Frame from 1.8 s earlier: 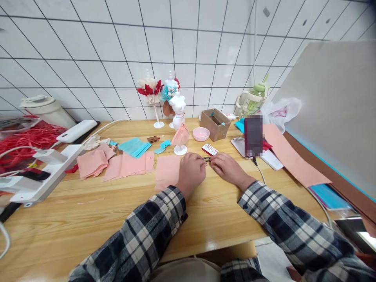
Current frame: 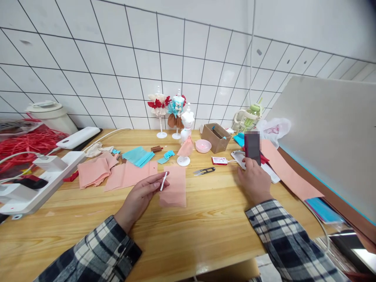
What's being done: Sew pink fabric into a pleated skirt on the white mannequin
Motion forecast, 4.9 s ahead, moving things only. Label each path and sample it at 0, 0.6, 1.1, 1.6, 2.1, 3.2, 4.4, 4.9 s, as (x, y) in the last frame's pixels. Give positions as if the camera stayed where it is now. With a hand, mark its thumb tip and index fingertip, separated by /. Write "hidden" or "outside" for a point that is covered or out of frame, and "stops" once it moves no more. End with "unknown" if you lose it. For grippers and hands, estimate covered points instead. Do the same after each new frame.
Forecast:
short white thread piece: (163, 182) (165, 183) (166, 184) (166, 185) (166, 187) (179, 172) (185, 176) (198, 169)
left hand: (160, 183)/(165, 174) (158, 182)/(167, 176) (159, 182)/(168, 176) (161, 184)/(169, 178) (162, 184)/(170, 179) (170, 182)/(177, 170) (179, 188)/(181, 174) (183, 190)/(186, 183)
right hand: (240, 167)/(244, 161) (232, 170)/(236, 172) (235, 168)/(236, 165) (236, 170)/(239, 160) (242, 166)/(268, 153) (186, 177)/(184, 175) (192, 176)/(193, 179) (200, 167)/(200, 171)

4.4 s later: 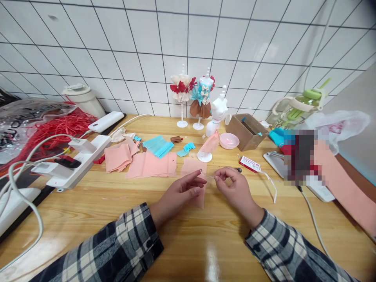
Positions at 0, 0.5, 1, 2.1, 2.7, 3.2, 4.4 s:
short white thread piece: (207, 176) (223, 169) (203, 179) (196, 184) (194, 186) (199, 183) hidden
left hand: (200, 190)/(202, 172) (205, 194)/(208, 183) (200, 191)/(206, 189) (196, 193)/(199, 196) (198, 194)/(199, 197) (199, 195)/(202, 197) (193, 186)/(191, 185)
right hand: (216, 177)/(216, 180) (226, 168)/(225, 171) (204, 188)/(206, 191) (203, 192)/(199, 190) (202, 194)/(199, 191) (209, 186)/(210, 188) (275, 118)/(273, 119)

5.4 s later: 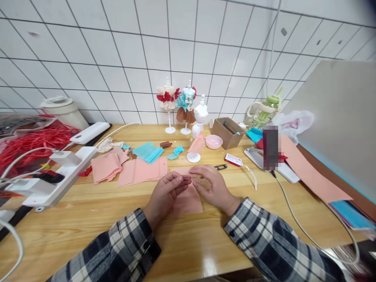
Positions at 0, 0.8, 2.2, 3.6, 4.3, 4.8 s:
small pink fabric piece: (187, 196) (187, 196) (189, 191) (196, 202) (183, 179) (184, 178)
left hand: (184, 179)/(182, 181) (190, 183)/(190, 185) (187, 188)/(188, 190) (205, 190)/(201, 188) (220, 188)/(214, 183) (216, 182)/(213, 180)
right hand: (194, 183)/(190, 174) (199, 178)/(194, 181) (196, 189)/(192, 176) (224, 168)/(221, 168) (223, 170)/(221, 172) (222, 170)/(219, 168)

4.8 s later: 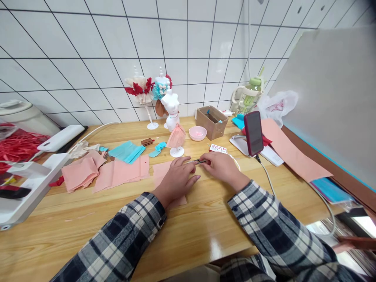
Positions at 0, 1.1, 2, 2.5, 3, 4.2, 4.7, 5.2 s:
small pink fabric piece: (164, 176) (165, 181) (168, 180) (168, 179) (168, 178) (168, 181) (170, 183) (171, 185)
left hand: (198, 176)/(195, 174) (168, 210)/(164, 214) (169, 204)/(168, 208) (171, 203)/(171, 206) (171, 201)/(172, 203) stops
right hand: (203, 163)/(201, 161) (176, 207)/(177, 204) (180, 199)/(179, 201) stops

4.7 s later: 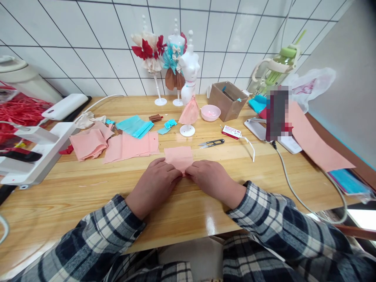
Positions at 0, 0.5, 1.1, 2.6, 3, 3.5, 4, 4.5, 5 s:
small pink fabric piece: (179, 160) (180, 162) (180, 164) (182, 167) (184, 169) (184, 171) (184, 172) (185, 172) (187, 174)

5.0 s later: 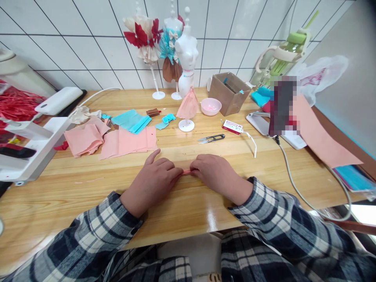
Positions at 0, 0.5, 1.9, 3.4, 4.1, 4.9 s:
small pink fabric piece: (186, 170) (185, 172) (182, 168) (167, 170) stops
short white thread piece: hidden hidden hidden hidden (178, 161) (184, 167)
left hand: (178, 174)/(178, 177) (177, 174)/(177, 178) (177, 170)/(182, 172) (174, 167)/(178, 170) (175, 158)/(175, 162) (176, 164)/(180, 166)
right hand: (193, 170)/(194, 173) (193, 169)/(194, 171) (186, 171)/(185, 170) (215, 139)/(215, 142) (179, 162)/(180, 163) (176, 163)/(182, 166)

